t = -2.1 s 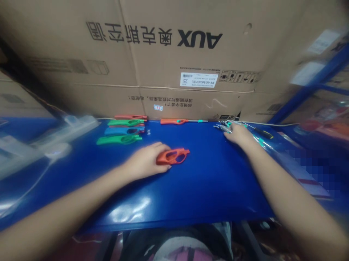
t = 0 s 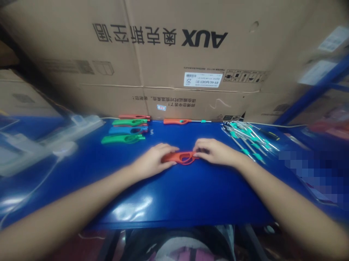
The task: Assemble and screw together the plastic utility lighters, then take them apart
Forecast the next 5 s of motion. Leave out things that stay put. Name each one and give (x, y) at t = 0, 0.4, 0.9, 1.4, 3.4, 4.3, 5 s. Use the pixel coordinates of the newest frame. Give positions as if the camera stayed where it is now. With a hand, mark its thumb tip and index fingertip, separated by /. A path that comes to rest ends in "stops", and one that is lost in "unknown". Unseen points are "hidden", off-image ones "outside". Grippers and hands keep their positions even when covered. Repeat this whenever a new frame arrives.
orange lighter casing half: (178, 156) (178, 155) (177, 156) (176, 157) hidden (125, 134) (125, 134)
orange lighter casing half: (179, 159) (178, 158) (177, 159) (176, 159) hidden (125, 136) (125, 136)
orange lighter casing half: (176, 121) (176, 121) (176, 121) (176, 121) (175, 121) (177, 160) (181, 160)
orange lighter casing half: (176, 123) (176, 123) (176, 123) (176, 123) (175, 122) (177, 163) (181, 162)
metal lighter nozzle with wires: (201, 121) (201, 121) (201, 121) (201, 121) (201, 122) (213, 152) (219, 155)
right hand: (194, 155)/(194, 156) (195, 153)/(196, 154) (194, 156)/(195, 156) (195, 155)/(194, 155) (186, 131)/(182, 123) (185, 169)/(187, 158) (189, 169)/(192, 158)

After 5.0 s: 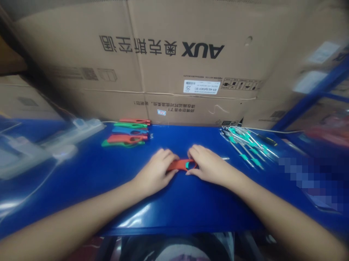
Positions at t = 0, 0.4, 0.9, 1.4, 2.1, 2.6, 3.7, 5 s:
orange lighter casing half: (179, 165) (181, 164) (175, 163) (176, 163) (180, 164) (180, 165) (179, 150) (163, 147)
orange lighter casing half: (179, 167) (181, 167) (176, 166) (177, 165) (180, 166) (180, 168) (179, 158) (172, 160)
metal lighter nozzle with wires: (217, 159) (217, 160) (208, 149) (211, 151) (219, 162) (219, 163) (202, 153) (211, 140)
left hand: (176, 168)/(180, 163) (176, 168)/(181, 164) (177, 168)/(179, 164) (179, 168)/(179, 164) (180, 169)/(180, 161) (180, 171)/(184, 159) (176, 157)/(178, 151) (166, 154)/(163, 151)
right hand: (188, 174)/(191, 162) (190, 166)/(190, 162) (186, 168)/(185, 161) (189, 166)/(187, 160) (190, 168)/(191, 163) (189, 171)/(189, 165) (189, 154)/(188, 156) (203, 141)/(202, 147)

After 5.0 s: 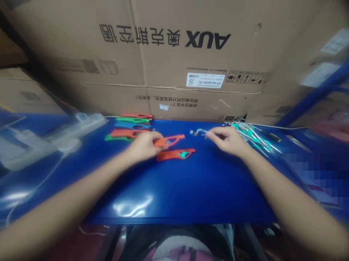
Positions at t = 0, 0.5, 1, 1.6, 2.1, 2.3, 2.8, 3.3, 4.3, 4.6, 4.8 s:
orange lighter casing half: (166, 141) (175, 143) (174, 150) (177, 155) (177, 159) (177, 160) (174, 155) stops
orange lighter casing half: (174, 154) (176, 154) (175, 155) (178, 159) (179, 161) (180, 161) (177, 156) (180, 157) (178, 156) stops
metal lighter nozzle with wires: (214, 135) (192, 158) (191, 152) (194, 157) (197, 155) (197, 152) (236, 128) hidden hidden hidden hidden
left hand: (169, 148)/(166, 146) (187, 157)/(185, 154) (174, 160)/(174, 151) (177, 164)/(181, 152) (173, 166)/(182, 152) (171, 165)/(181, 152) (173, 162)/(176, 155) (173, 158)/(178, 149) stops
right hand: (206, 136)/(205, 141) (183, 162)/(190, 155) (190, 155)/(189, 151) (189, 161)/(186, 156) (193, 160)/(195, 157) (194, 156)/(196, 155) (233, 129)/(238, 129) (199, 148)/(197, 142) (194, 153)/(191, 153) stops

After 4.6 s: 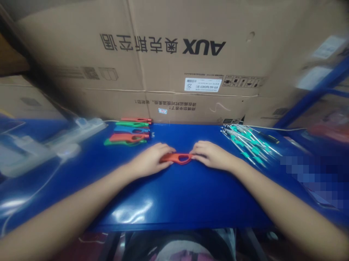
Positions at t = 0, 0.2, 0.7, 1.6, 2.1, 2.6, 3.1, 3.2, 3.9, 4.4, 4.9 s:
orange lighter casing half: (127, 136) (127, 136) (127, 136) (127, 136) (127, 136) (127, 136) (127, 136) (127, 136) (133, 139) (177, 167) (184, 161)
orange lighter casing half: (127, 138) (127, 138) (127, 138) (127, 138) (127, 138) (127, 138) (127, 138) (127, 138) (134, 141) (183, 173) (184, 163)
orange lighter casing half: (176, 157) (175, 158) (176, 158) (169, 153) (136, 118) stops
orange lighter casing half: (176, 159) (175, 160) (176, 160) (169, 155) (136, 120) stops
left hand: (171, 162)/(176, 153) (170, 163)/(175, 153) (173, 162)/(176, 154) (164, 157)/(167, 152) (135, 120)/(133, 116) (148, 126)/(148, 124) (160, 145)/(156, 146) (154, 142)/(151, 143) (139, 140)/(135, 142) (183, 177)/(180, 177) (178, 166)/(182, 150)
right hand: (193, 158)/(189, 156) (192, 158)/(189, 157) (193, 157)/(191, 157) (194, 160)/(191, 156) (189, 158)/(185, 151) (190, 157)/(186, 152) (193, 157)/(203, 162) (194, 156)/(197, 159) (194, 156)/(190, 152) (184, 179)/(184, 171) (192, 174)/(202, 170)

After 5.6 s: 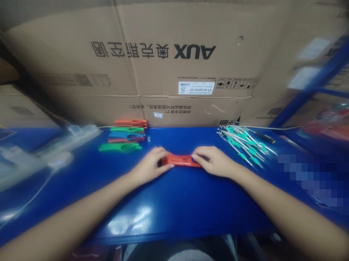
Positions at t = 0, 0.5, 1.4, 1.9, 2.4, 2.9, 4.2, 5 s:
orange lighter casing half: (182, 162) (178, 168) (181, 169) (180, 171) (182, 169) (180, 169) (178, 168) (177, 169)
metal lighter nozzle with wires: hidden hidden hidden hidden (231, 139) (217, 146) (192, 160) (192, 160)
left hand: (174, 165)/(174, 159) (167, 163)/(175, 155) (166, 167)/(179, 162) (175, 176)/(181, 166) (172, 173)/(176, 169) (171, 174)/(171, 169) (172, 165)/(179, 162) (174, 164)/(177, 168)
right hand: (194, 155)/(195, 161) (192, 163)/(198, 169) (191, 166)/(192, 164) (191, 166)/(192, 164) (225, 145)/(229, 140) (215, 150)/(215, 148) (190, 162)/(197, 163) (189, 161)/(200, 163)

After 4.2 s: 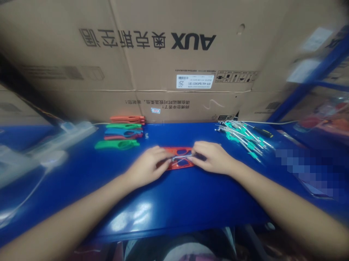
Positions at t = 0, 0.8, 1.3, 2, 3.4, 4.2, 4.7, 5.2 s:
metal lighter nozzle with wires: (191, 156) (192, 156) (192, 160) (193, 162) (193, 162) (195, 164) (192, 165) (187, 166)
right hand: (189, 158)/(196, 159) (189, 157)/(200, 159) (193, 162)/(196, 161) (197, 163)/(195, 165) (197, 162)/(195, 164) (199, 163)/(201, 168) (192, 165)/(192, 164) (189, 168)/(189, 168)

